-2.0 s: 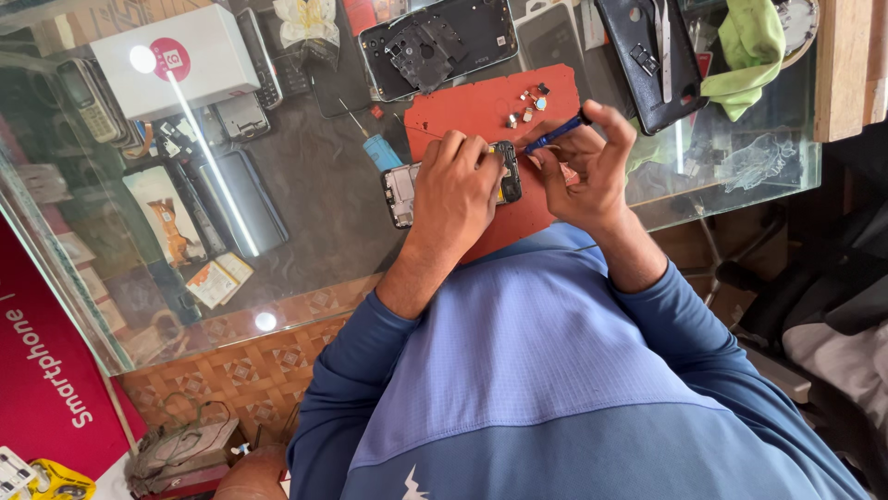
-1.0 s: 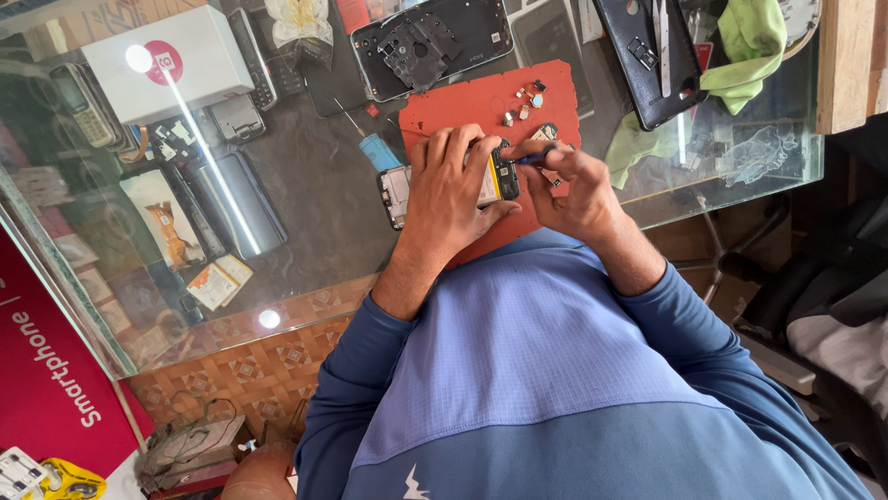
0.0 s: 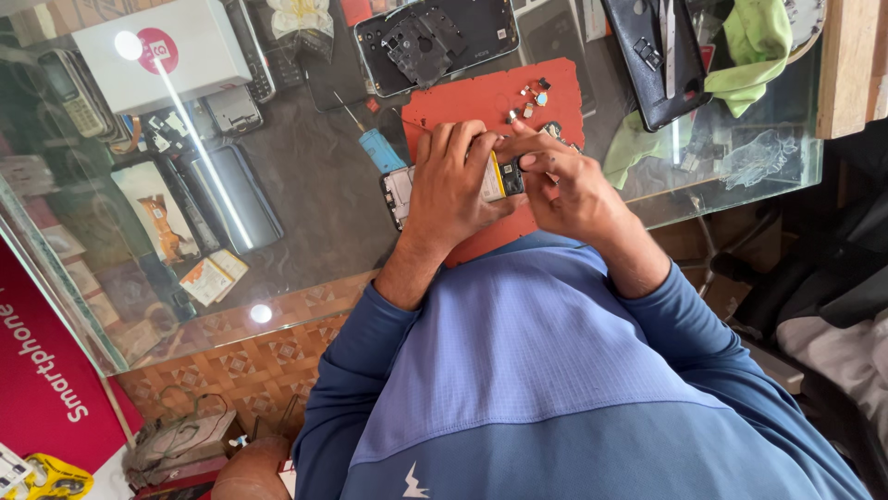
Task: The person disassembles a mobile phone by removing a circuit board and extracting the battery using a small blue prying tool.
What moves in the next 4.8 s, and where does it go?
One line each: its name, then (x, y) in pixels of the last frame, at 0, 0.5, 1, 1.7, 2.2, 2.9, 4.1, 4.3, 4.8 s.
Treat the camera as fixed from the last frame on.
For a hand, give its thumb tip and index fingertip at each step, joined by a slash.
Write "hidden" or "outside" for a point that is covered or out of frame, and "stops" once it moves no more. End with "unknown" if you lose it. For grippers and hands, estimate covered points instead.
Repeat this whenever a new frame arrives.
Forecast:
dark blue precision screwdriver: (526, 161) (540, 145) (528, 156) (537, 140) (558, 142) (538, 172) (530, 170) (528, 168) (520, 165)
left hand: (520, 196)/(498, 138) (522, 198)/(498, 141) (522, 197)/(496, 141) (521, 196)/(496, 144) (512, 223)/(494, 142) (512, 210)/(496, 142) (518, 206)/(494, 141) (515, 202)/(494, 139) (513, 199)/(495, 137)
right hand: (527, 173)/(533, 161) (519, 147)/(554, 124) (530, 173)/(544, 162) (517, 145)/(553, 107) (543, 155)/(582, 116) (536, 177)/(560, 161) (527, 172)/(545, 159) (515, 176)/(546, 162) (518, 164)/(526, 150)

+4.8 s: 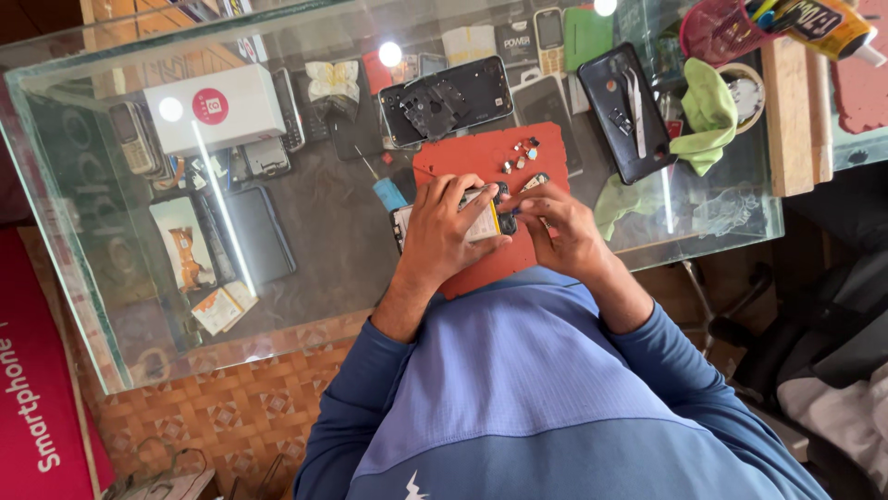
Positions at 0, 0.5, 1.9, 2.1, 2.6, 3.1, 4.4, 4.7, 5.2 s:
dark blue precision screwdriver: (515, 211) hidden (540, 214) (560, 202) (543, 202) (540, 204) (518, 206) stops
right hand: (514, 212)/(519, 196) (502, 215)/(527, 196) (524, 212)/(524, 206) (533, 201)/(538, 186) (527, 209)/(563, 195) (526, 212)/(561, 198) (506, 211)/(533, 196) stops

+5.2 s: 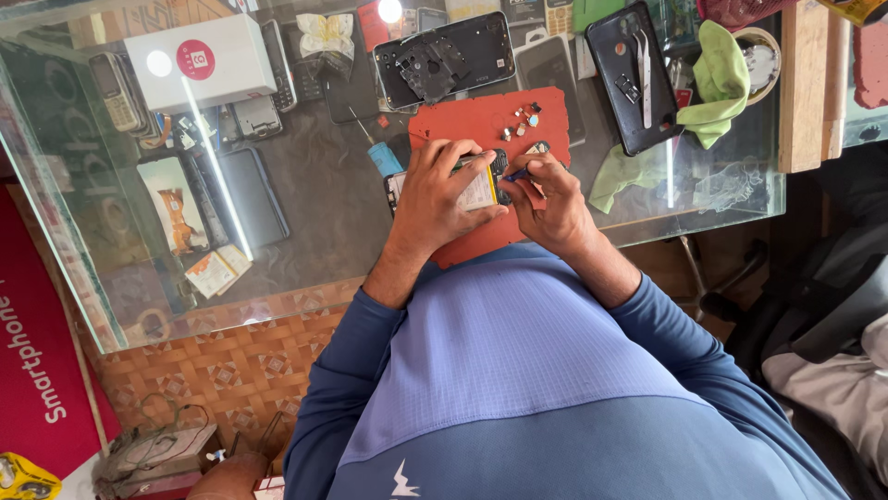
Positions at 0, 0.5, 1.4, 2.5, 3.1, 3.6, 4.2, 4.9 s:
dark blue precision screwdriver: (518, 175) (512, 183) (503, 196) (528, 175) (511, 185) (507, 186) (503, 179) (533, 171)
left hand: (504, 217)/(489, 157) (503, 211)/(492, 155) (504, 215)/(492, 156) (509, 217)/(488, 155) (508, 215)/(489, 154) (497, 207)/(489, 152) (500, 209)/(488, 151) (497, 206)/(474, 142)
right hand: (506, 180)/(533, 163) (499, 201)/(491, 188) (507, 188)/(502, 163) (519, 182)/(545, 166) (510, 191)/(527, 181) (495, 187)/(519, 164) (498, 182)/(515, 157) (524, 183)/(563, 153)

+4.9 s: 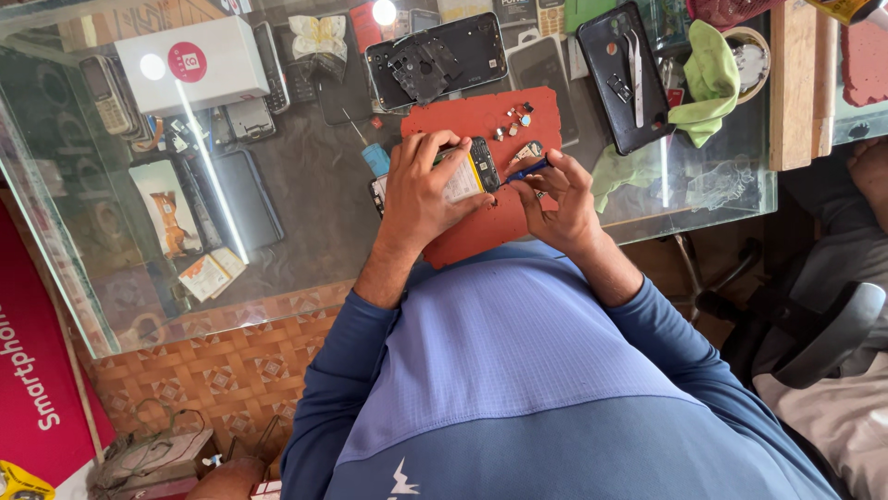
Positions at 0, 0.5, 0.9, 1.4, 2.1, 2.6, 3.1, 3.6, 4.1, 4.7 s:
dark blue precision screwdriver: (527, 171) (505, 181) (503, 183) (489, 188) (506, 180) (499, 194) (515, 178) (491, 185) (481, 177) (489, 186)
right hand: (518, 184)/(557, 152) (492, 186)/(511, 158) (496, 181)/(508, 162) (505, 206)/(506, 194) (502, 184)/(518, 152) (509, 201)/(502, 183) (505, 194)/(532, 167) (481, 188)/(496, 166) (493, 198)/(483, 185) (484, 189)/(485, 162)

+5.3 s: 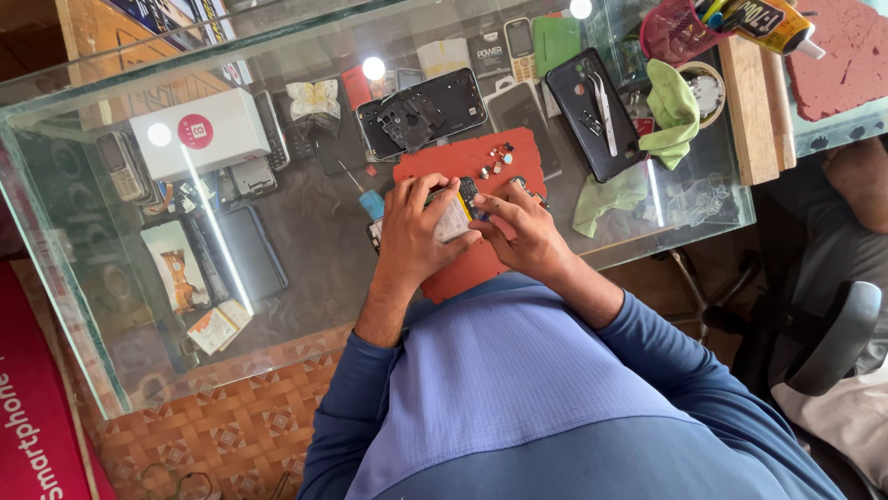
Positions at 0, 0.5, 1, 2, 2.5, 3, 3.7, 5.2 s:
opened smartphone chassis with battery: (429, 222) (429, 224) (428, 221) (408, 212) (396, 141) (395, 134) (394, 135) (450, 233)
dark blue precision screwdriver: (481, 217) hidden hidden (463, 130) (490, 129) (461, 154) (456, 166) (531, 154)
small black speaker cover: (470, 194) (469, 190) (470, 193) (434, 171) (419, 94) hidden hidden (466, 190)
left hand: (478, 237)/(456, 184) (480, 237)/(458, 183) (475, 241)/(458, 184) (440, 214)/(397, 171) (402, 147)/(380, 98) (408, 140)/(408, 126) (411, 139)/(409, 133) (470, 207)/(445, 196)
right hand: (475, 221)/(477, 191) (488, 236)/(478, 218) (478, 232)/(466, 211) (474, 142)/(465, 123) (483, 141)/(471, 132) (454, 143)/(441, 143) (446, 149)/(437, 148) (502, 168)/(511, 159)

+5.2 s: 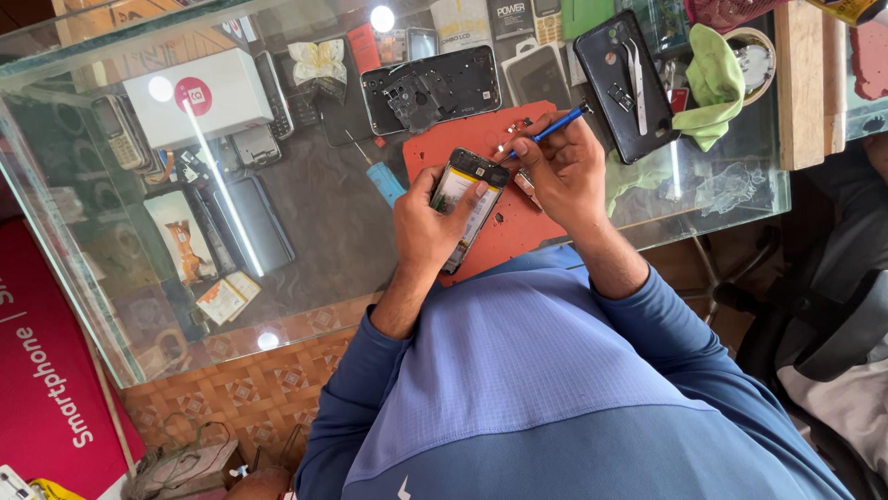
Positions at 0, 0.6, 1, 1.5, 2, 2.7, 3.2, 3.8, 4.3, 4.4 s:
dark blue precision screwdriver: (552, 128) (530, 122) (541, 117) (511, 143) (508, 69) (502, 183) (498, 174) (493, 214) (495, 230) (492, 233)
small black speaker cover: (480, 167) (479, 172) (480, 171) (475, 167) (489, 91) (471, 83) stops
left hand: (483, 185)/(458, 171) (489, 189)/(459, 143) (484, 184)/(463, 146) (493, 194)/(462, 137) (467, 182)/(447, 142) (468, 183)/(457, 158) (475, 184)/(465, 158) (470, 176)/(459, 157) (455, 181)/(454, 161) (454, 184)/(454, 164)
right hand: (520, 143)/(529, 133) (513, 128)/(516, 126) (518, 132)/(508, 127) (480, 161)/(493, 165) (480, 83)/(499, 88) (489, 183)/(497, 158) (495, 180)/(495, 146) (481, 188)/(491, 163) (485, 206)/(471, 188) (491, 211)/(468, 192)

